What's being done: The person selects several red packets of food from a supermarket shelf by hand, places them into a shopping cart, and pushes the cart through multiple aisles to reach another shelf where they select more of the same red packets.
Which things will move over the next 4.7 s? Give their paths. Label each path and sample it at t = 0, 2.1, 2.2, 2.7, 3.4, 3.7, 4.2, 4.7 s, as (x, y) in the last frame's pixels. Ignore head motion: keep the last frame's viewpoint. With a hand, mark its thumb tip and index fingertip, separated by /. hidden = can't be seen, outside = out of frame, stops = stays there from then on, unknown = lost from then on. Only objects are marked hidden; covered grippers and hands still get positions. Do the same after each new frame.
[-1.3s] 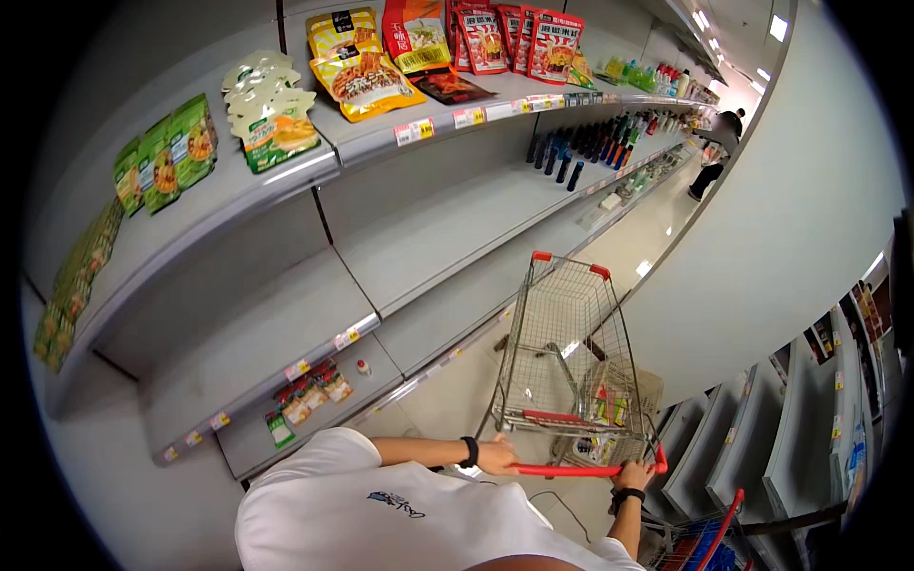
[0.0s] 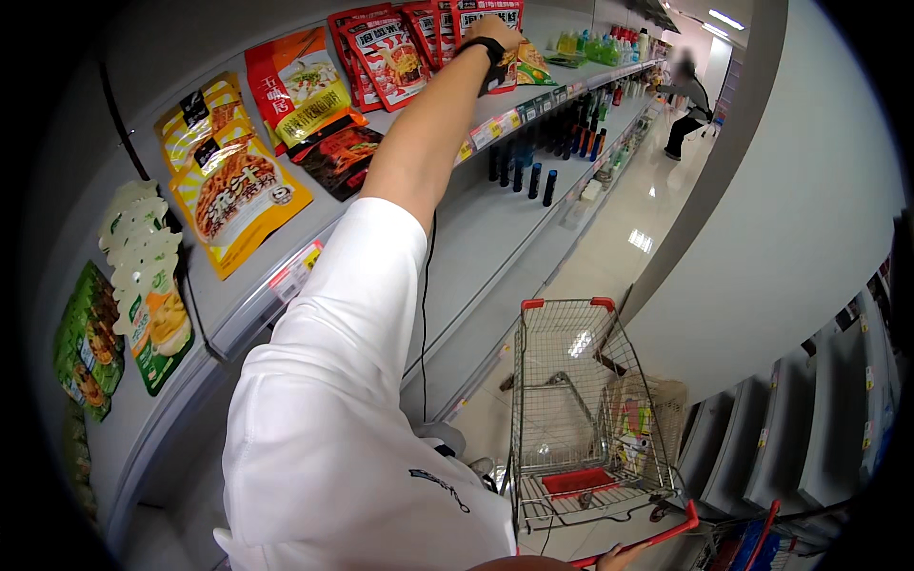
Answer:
bunch of red rice noodle packets: (493, 50) (491, 57) (499, 55) (645, 140) (638, 397) (612, 433) (599, 444) (583, 451)
left hand: (517, 39)/(498, 31) outside outside (652, 48)/(653, 49) (655, 372)/(655, 367) (623, 410)/(624, 408) (601, 426)/(601, 426) (573, 459)/(574, 457)
right hand: (619, 545)/(651, 543) (632, 531)/(663, 527) (631, 534)/(662, 530) (629, 549)/(659, 544) (623, 536)/(657, 537) (621, 540)/(656, 542) stops

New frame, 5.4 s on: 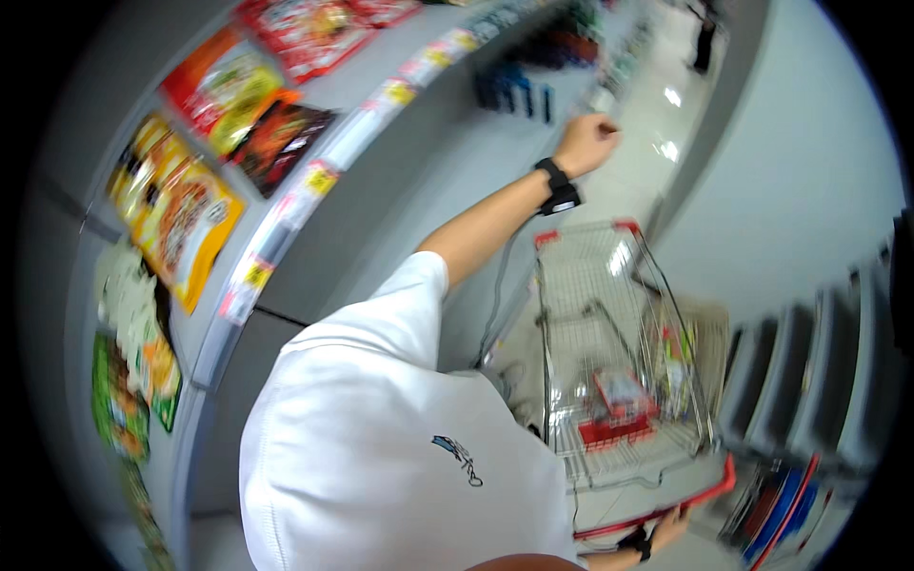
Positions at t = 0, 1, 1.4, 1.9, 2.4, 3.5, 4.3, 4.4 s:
bunch of red rice noodle packets: (307, 31) (324, 28) (329, 26) (316, 37) (345, 19) (650, 229) (630, 361) (622, 357)
left hand: (617, 136)/(614, 131) outside/(266, 1) (271, 9)/(266, 16) (250, 13)/(243, 23) outside (702, 121)/(700, 122) (628, 352)/(628, 347) (623, 351)/(623, 346)
right hand: (677, 506)/(689, 502) (692, 492)/(694, 498) (688, 495)/(692, 497) (683, 494)/(690, 494) (684, 501)/(684, 507) (690, 489)/(691, 494) (685, 502)/(684, 504) (685, 502)/(684, 504)

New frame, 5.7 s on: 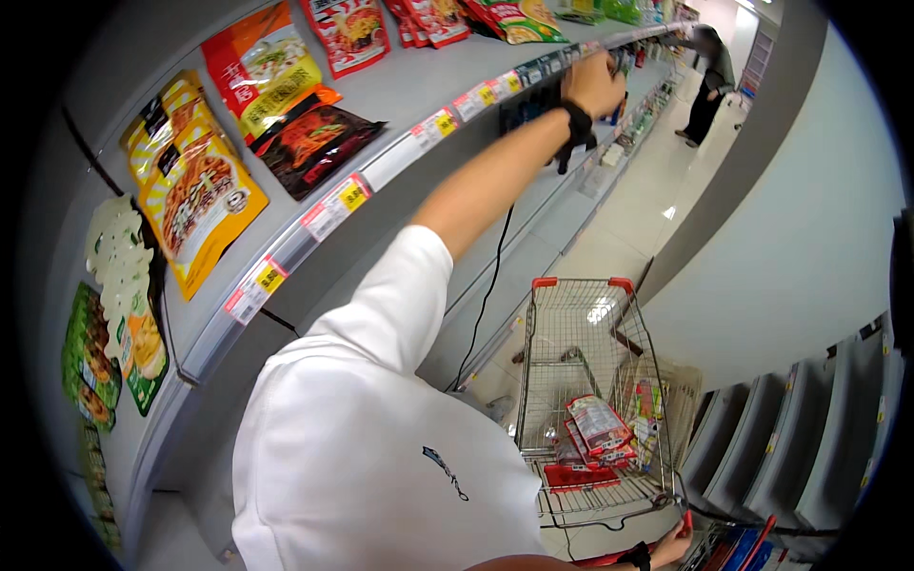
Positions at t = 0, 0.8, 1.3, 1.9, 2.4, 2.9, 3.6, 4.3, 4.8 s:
bunch of red rice noodle packets: (431, 20) (419, 11) (421, 13) (417, 7) (525, 91) (653, 253) (614, 368) (589, 363) (598, 393)
left hand: (619, 74)/(612, 70) outside outside outside unknown
right hand: (681, 522)/(687, 526) (684, 463)/(696, 466) (684, 465)/(689, 471) (687, 471)/(696, 473) (690, 522)/(700, 525) (652, 562)/(662, 565) (602, 568)/outside (593, 563)/(598, 569) (596, 552)/(606, 555)

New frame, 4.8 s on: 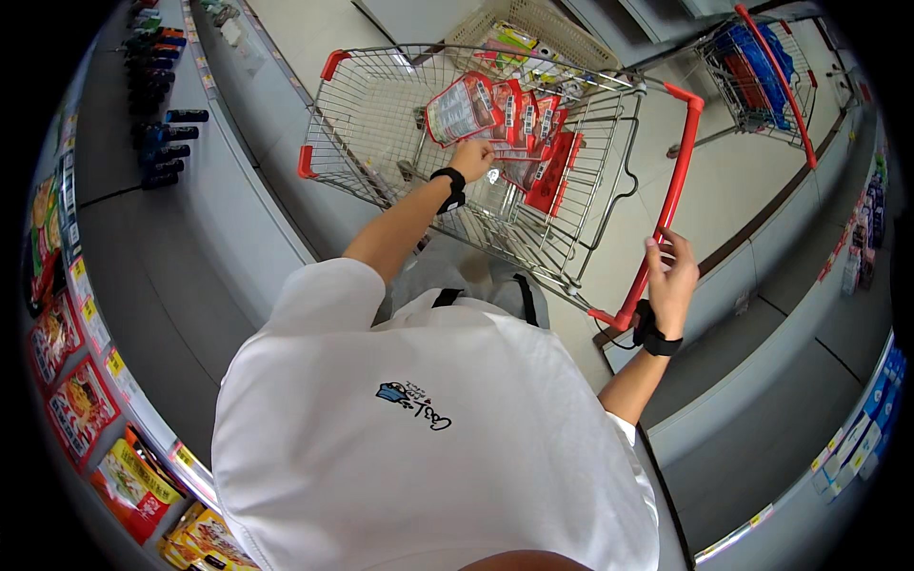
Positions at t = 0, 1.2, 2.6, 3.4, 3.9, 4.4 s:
bunch of red rice noodle packets: (54, 340) (53, 342) (54, 330) (57, 343) (86, 238) (209, 77)
right hand: (652, 240)/(664, 228) (550, 142)/(557, 125) (584, 116)/(607, 106) (594, 105)/(608, 102) (654, 128)/(661, 119) (681, 143)/(688, 131)

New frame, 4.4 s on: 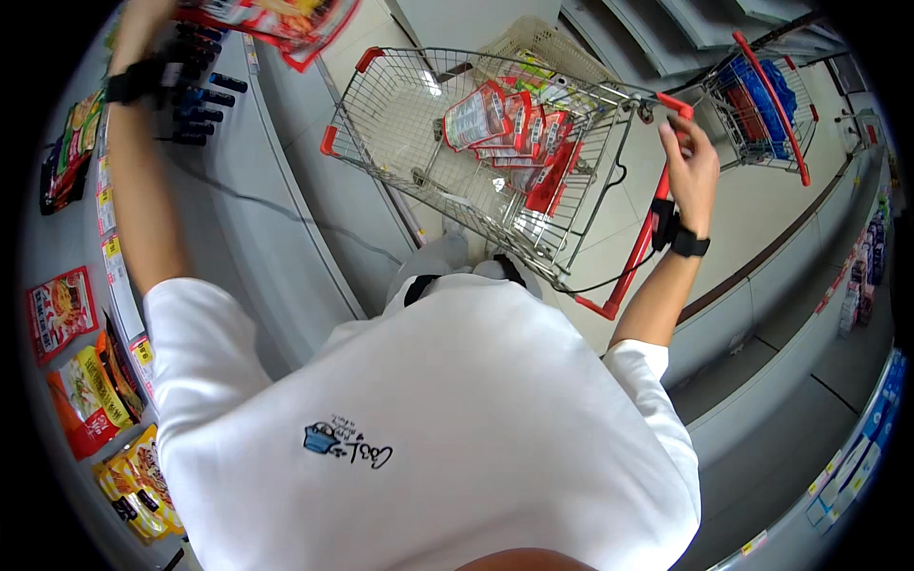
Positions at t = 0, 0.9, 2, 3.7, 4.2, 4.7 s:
bunch of red rice noodle packets: (286, 21) (466, 101) (482, 124) stops
red rice noodle packet: (61, 311) (61, 311) (61, 311) (75, 298) (107, 173) outside
left hand: outside (453, 110)/(451, 110) unknown
right hand: (668, 130)/(678, 125) (624, 214)/(631, 197) (520, 177)/(521, 162) (573, 134)/(580, 132) (604, 138)/(614, 130) (661, 202)/(669, 193)

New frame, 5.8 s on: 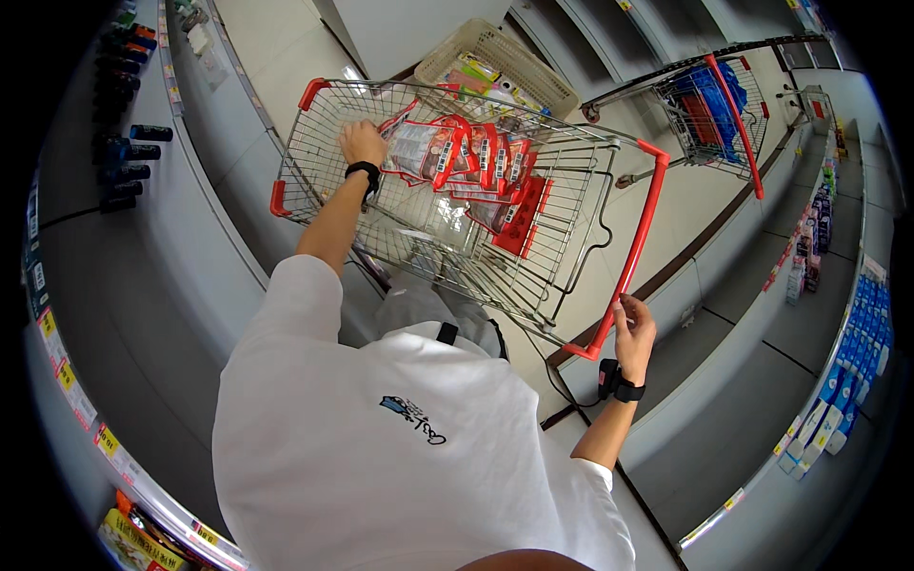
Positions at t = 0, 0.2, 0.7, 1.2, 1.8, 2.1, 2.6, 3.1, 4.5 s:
wire shopping cart with red handle: (464, 193) (464, 193) (464, 193) (496, 209) (498, 229) (486, 260) (500, 292) (540, 293) (647, 286)
red rice noodle packet: (393, 126) (398, 146) (410, 156) stops
left hand: (378, 133)/(372, 130) (414, 171)/(407, 161) (505, 235)/(498, 232) (592, 307)/(581, 296) (546, 364)/(535, 357) (523, 389)/(513, 389) (514, 422)/(506, 420) (514, 433)/(506, 431) (553, 359)/(552, 351)
right hand: (617, 304)/(622, 298) (615, 306)/(621, 300) (634, 268)/(638, 259) (607, 237)/(606, 225) (607, 274)/(614, 261) (608, 293)/(620, 284) (606, 348)/(613, 337) (607, 382)/(610, 377) (622, 383)/(615, 388)

